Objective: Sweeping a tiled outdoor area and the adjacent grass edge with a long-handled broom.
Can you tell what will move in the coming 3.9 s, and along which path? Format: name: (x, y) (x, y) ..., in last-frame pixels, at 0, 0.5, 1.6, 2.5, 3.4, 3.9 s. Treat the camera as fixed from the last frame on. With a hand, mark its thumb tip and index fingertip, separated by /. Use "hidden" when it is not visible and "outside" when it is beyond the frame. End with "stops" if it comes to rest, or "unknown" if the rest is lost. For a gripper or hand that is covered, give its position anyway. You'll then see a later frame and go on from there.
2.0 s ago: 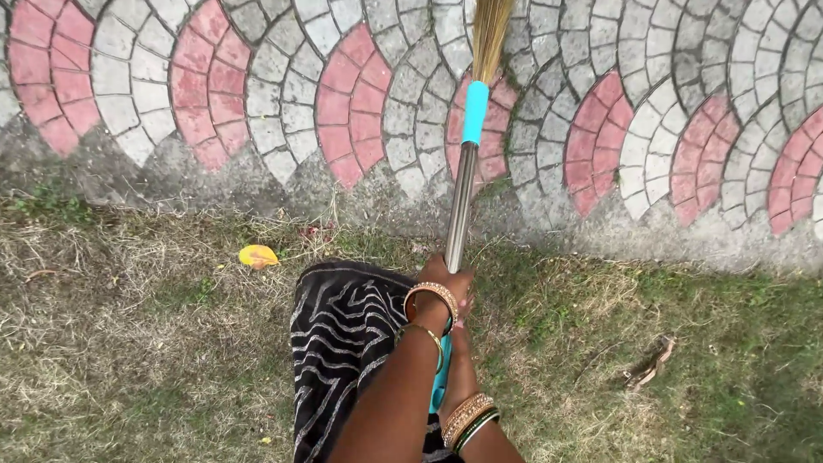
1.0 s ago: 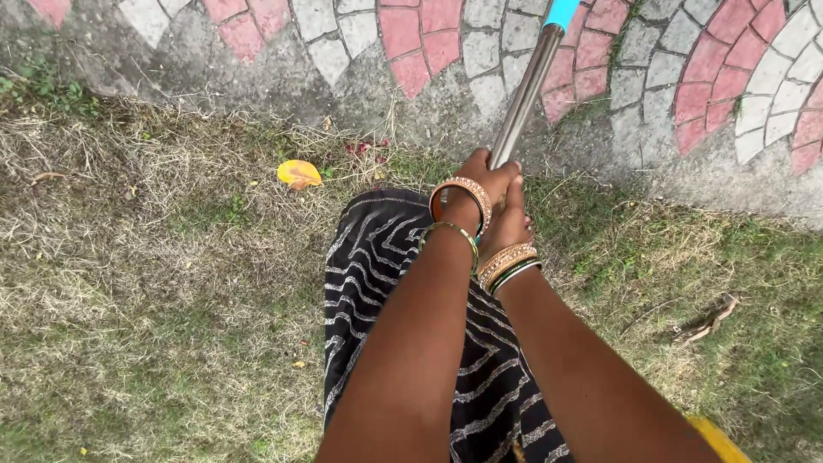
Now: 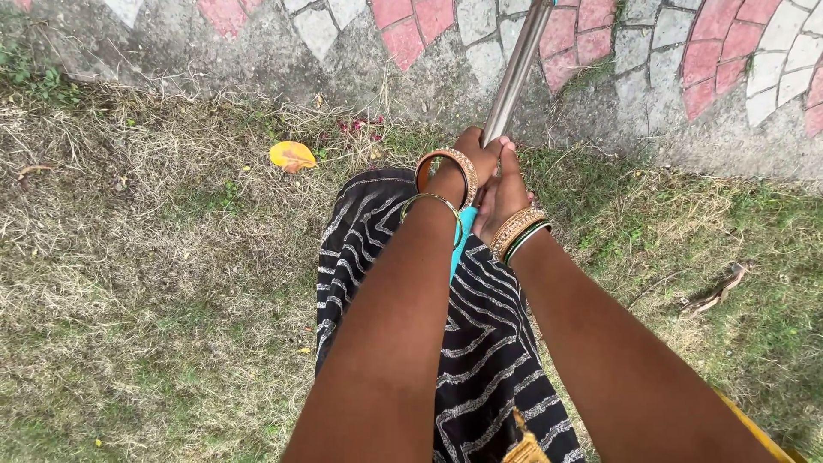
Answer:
long-handled grass broom with turquoise grip: (517, 67) (549, 41) outside outside (570, 15) (696, 111)
left hand: (502, 138)/(492, 141) (528, 123)/(508, 125) outside outside (569, 81)/(524, 49) (677, 179)/(649, 129)
right hand: (515, 142)/(466, 176) (526, 153)/(480, 176) (488, 36)/(449, 86) outside/(562, 35) (587, 143)/(549, 182) (650, 225)/(601, 219)

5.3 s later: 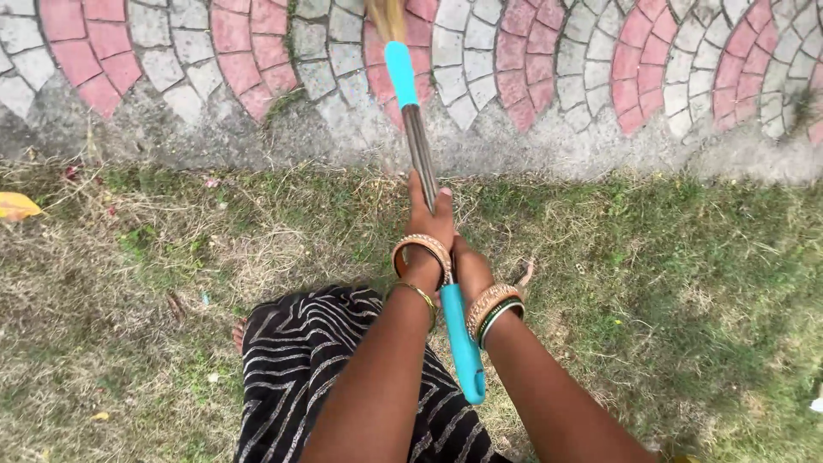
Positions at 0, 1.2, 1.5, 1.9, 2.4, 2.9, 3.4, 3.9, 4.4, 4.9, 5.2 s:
long-handled grass broom with turquoise grip: (417, 141) outside outside outside outside outside outside outside outside outside outside
left hand: (445, 190)/(407, 168) outside outside outside outside outside outside outside outside outside outside
right hand: (453, 231)/(432, 257) (229, 34)/(208, 48) (217, 51)/(185, 61) outside outside outside outside outside outside outside outside

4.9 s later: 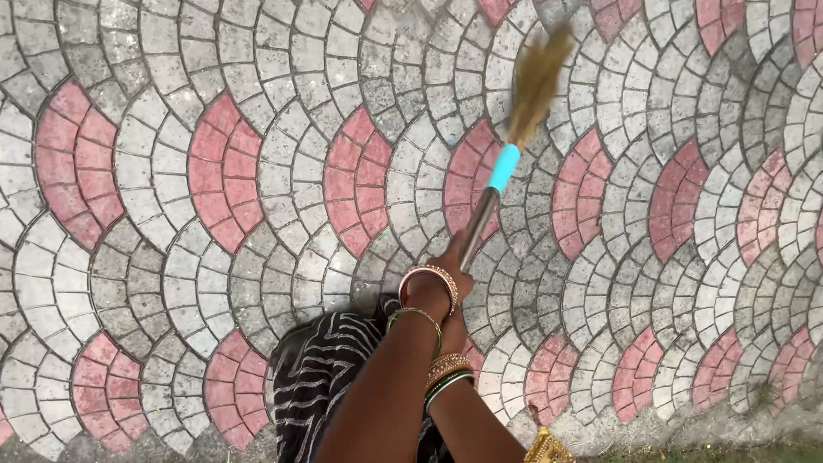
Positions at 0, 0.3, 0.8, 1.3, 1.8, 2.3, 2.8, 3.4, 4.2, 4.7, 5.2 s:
long-handled grass broom with turquoise grip: (486, 208) (490, 134) (512, 127) (461, 88) (570, 215) (426, 212) (529, 345) (529, 363) (490, 410) (472, 461) outside
left hand: (464, 274)/(452, 219) (465, 221)/(454, 160) (486, 198)/(485, 148) (464, 166)/(436, 112) (538, 267)/(549, 225) (434, 274)/(408, 220) (502, 424)/(507, 366) (531, 424)/(512, 369) (503, 462)/(475, 417) outside/(455, 453) outside
right hand: (447, 278)/(421, 284) (446, 253)/(411, 246) (463, 182)/(438, 180) (456, 197)/(428, 211) (513, 232)/(484, 228) (433, 311)/(413, 322) (458, 412)/(435, 412) (534, 442)/(510, 448) outside outside outside

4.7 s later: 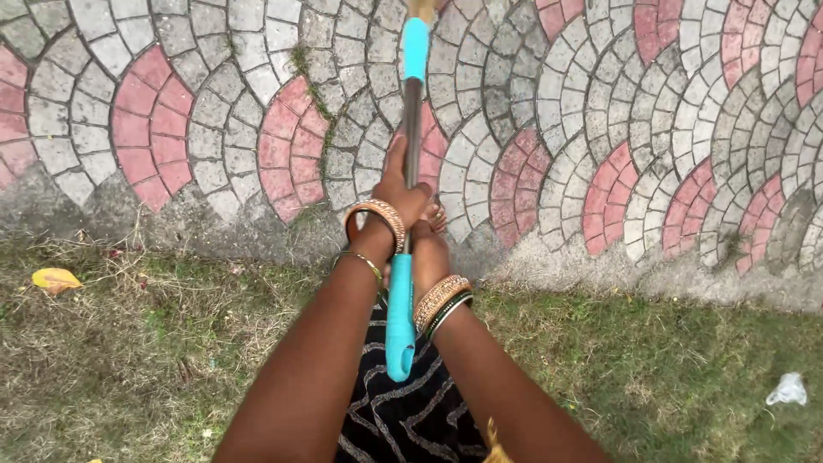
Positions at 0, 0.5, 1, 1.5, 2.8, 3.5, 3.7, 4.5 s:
long-handled grass broom with turquoise grip: (413, 113) (485, 232) (428, 250) (583, 285) (598, 406) (572, 305) (629, 310) (653, 238)
left hand: (425, 189)/(396, 134) (473, 288)/(470, 238) (448, 305)/(414, 268) (587, 347)/(562, 299) (593, 459)/(588, 409) (562, 341)/(545, 295) (617, 355)/(599, 300) (633, 291)/(619, 239)
right hand: (424, 213)/(400, 232) (473, 306)/(449, 306) (451, 339)/(438, 356) (591, 374)/(569, 389) outside (579, 388)/(564, 404) (615, 385)/(591, 396) (633, 317)/(617, 323)

